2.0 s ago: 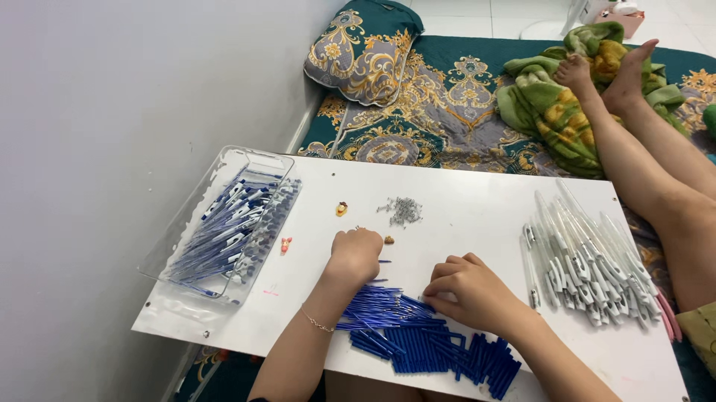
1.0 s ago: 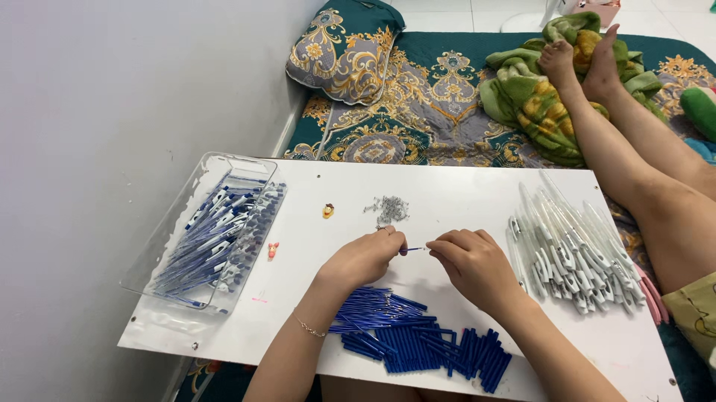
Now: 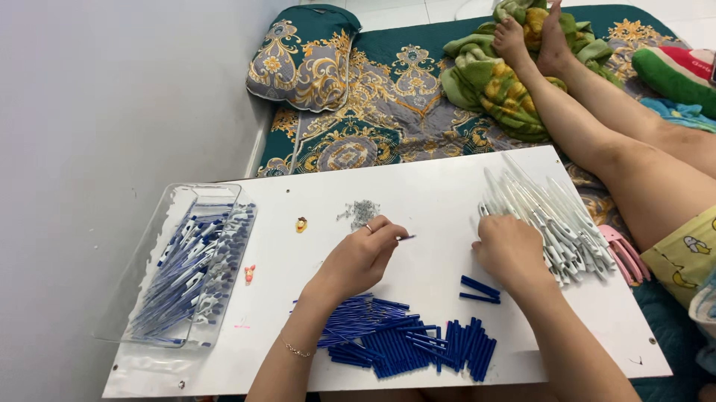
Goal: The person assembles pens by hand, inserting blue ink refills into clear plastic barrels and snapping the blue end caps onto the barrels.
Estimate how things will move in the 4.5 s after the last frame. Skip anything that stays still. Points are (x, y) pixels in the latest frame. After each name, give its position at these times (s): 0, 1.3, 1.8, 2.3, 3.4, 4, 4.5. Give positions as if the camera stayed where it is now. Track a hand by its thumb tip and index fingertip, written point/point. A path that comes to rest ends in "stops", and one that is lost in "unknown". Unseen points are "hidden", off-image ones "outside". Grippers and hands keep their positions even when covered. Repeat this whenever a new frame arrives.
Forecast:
clear pen barrel with white clip: hidden (401, 234) (379, 229) (382, 229) (394, 236) stops
blue tube end cap: (480, 287) (480, 287) (466, 289) (454, 277) (424, 224) (417, 229) (412, 232)
left hand: (392, 242)/(405, 240) (398, 254)/(411, 216) (391, 231)/(388, 221) (383, 222)/(381, 228) (400, 231)/(404, 221) (402, 235)/(405, 221) (407, 237)/(408, 223)
right hand: (481, 247)/(491, 242) (418, 224)/(411, 221) (457, 288)/(475, 274) (465, 281)/(464, 278) (430, 231)/(442, 209) (425, 231)/(423, 212) (423, 234)/(419, 209)

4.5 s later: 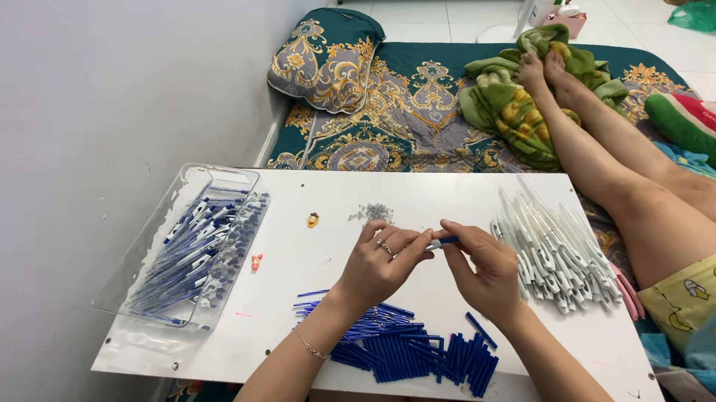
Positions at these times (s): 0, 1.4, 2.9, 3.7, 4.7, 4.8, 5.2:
blue ink refill: (321, 291) (321, 291) (326, 235) (420, 238) (408, 234) (406, 234) (430, 246)
clear pen barrel with white clip: hidden hidden hidden hidden hidden (500, 235) (465, 242)
left hand: (430, 246)/(435, 232) (219, 226)/(207, 196) (347, 231)/(348, 223) (421, 240)/(423, 240) (406, 250)/(424, 233) (411, 253)/(431, 240) (425, 249)/(424, 250)
right hand: (446, 245)/(447, 220) (433, 246)/(425, 222) (471, 247)/(470, 238) (439, 235)/(435, 232) (492, 241)/(499, 236) (503, 246)/(510, 244) (477, 254)/(475, 248)

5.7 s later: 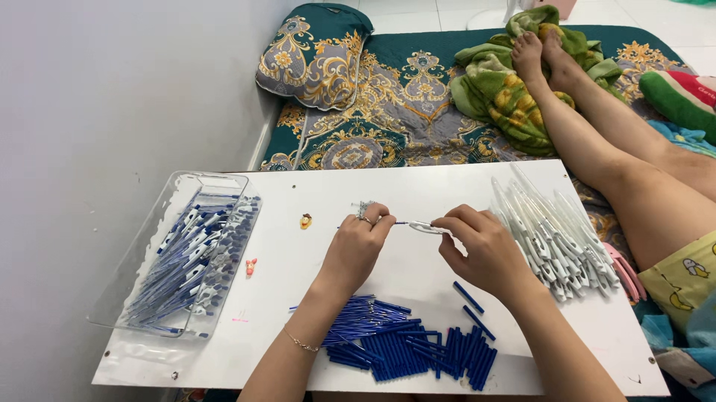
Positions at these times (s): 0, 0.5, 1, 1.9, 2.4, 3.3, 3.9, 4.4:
clear pen barrel with white clip: (436, 230) (416, 239) (379, 218) (418, 246) (413, 250) (408, 248) (406, 243) (203, 227)
blue tube end cap: (468, 297) (468, 297) (471, 298) (468, 235) (445, 246) (426, 245) (420, 239) hidden
left hand: (381, 228)/(390, 224) (406, 250)/(419, 220) (372, 210)/(385, 207) (430, 257)/(430, 242) (432, 255)/(429, 243) (419, 244)/(422, 240) (416, 240)/(420, 238) (199, 248)/(213, 226)
right hand: (448, 233)/(434, 225) (439, 236)/(422, 234) (457, 291)/(470, 287) (472, 230)/(479, 215) (444, 247)/(448, 235) (424, 246)/(424, 238) (424, 242)/(418, 232) (414, 256)/(411, 230)

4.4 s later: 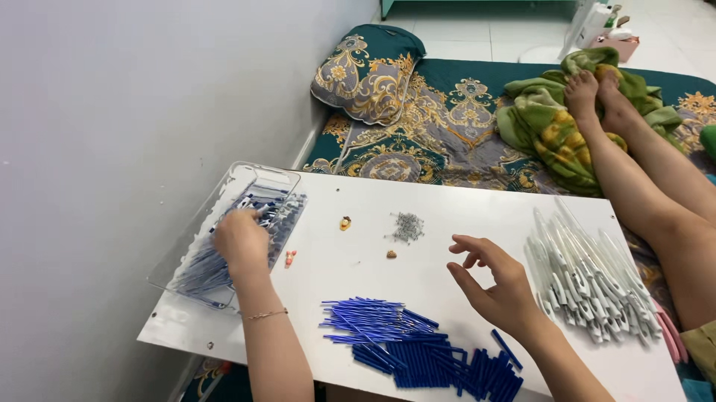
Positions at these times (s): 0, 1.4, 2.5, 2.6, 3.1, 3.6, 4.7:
blue ink refill: hidden hidden (409, 302) (412, 300) (442, 264) (474, 273) (458, 236)
small metal spring: hidden hidden hidden hidden (407, 233) (428, 238) (432, 240)
left hand: (247, 233)/(261, 215) (377, 231)/(371, 233) (402, 245)/(404, 242) (402, 246)/(402, 243) (402, 243)/(405, 240) (425, 238)/(425, 235) (433, 242)/(432, 245)
right hand: (453, 268)/(454, 242) (421, 314)/(414, 302) (441, 304)/(433, 302) (442, 301)/(436, 296) (466, 275)/(461, 263) (467, 253)/(462, 237) (532, 235)/(544, 228)

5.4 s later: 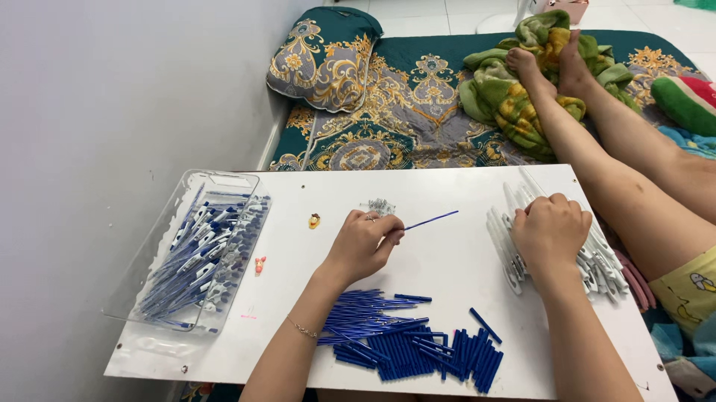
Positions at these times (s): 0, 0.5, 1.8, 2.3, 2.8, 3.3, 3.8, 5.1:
blue ink refill: (425, 221) (395, 191) (373, 196) (389, 198) (334, 178) (386, 234) hidden hidden
clear pen barrel with white clip: hidden (516, 213) (449, 261) (417, 262) (390, 236) (387, 239) (402, 234) (413, 245)
blue tube end cap: (413, 298) (413, 298) (413, 298) (413, 298) (413, 301) (424, 288) (457, 228) (436, 244)
left hand: (398, 235)/(400, 234) (398, 222)/(395, 224) (402, 218)/(402, 216) (416, 232)/(427, 210) (368, 206)/(373, 196) (381, 213)/(384, 203) (415, 238)/(425, 227) (422, 247)/(437, 239)
right hand: (521, 213)/(535, 214) (513, 217)/(532, 217) (423, 249)/(433, 253) (419, 248)/(407, 252) (428, 306)/(426, 299) (439, 291)/(436, 288) (475, 232)/(470, 224) (451, 246)/(436, 251)

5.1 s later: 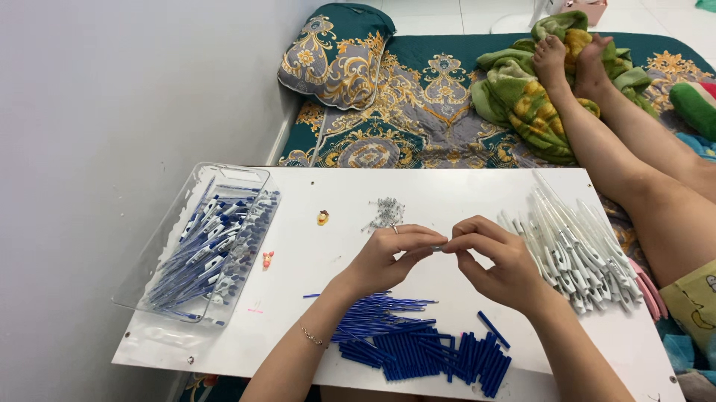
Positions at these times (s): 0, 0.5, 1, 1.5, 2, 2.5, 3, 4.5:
blue ink refill: hidden hidden hidden hidden hidden (379, 298) (402, 277) (470, 235)
left hand: (431, 248)/(448, 240) (425, 248)/(442, 233) (424, 250)/(441, 236) (422, 248)/(444, 234) (226, 213)/(237, 195) (360, 223)/(369, 218) (347, 214)/(352, 216) (408, 214)/(412, 209)
right hand: (461, 248)/(446, 252) (456, 237)/(454, 230) (451, 241)/(447, 236) (451, 250)/(445, 230) (437, 257)/(429, 226) (407, 305)/(403, 297) (425, 285)/(422, 281) (479, 240)/(491, 245)

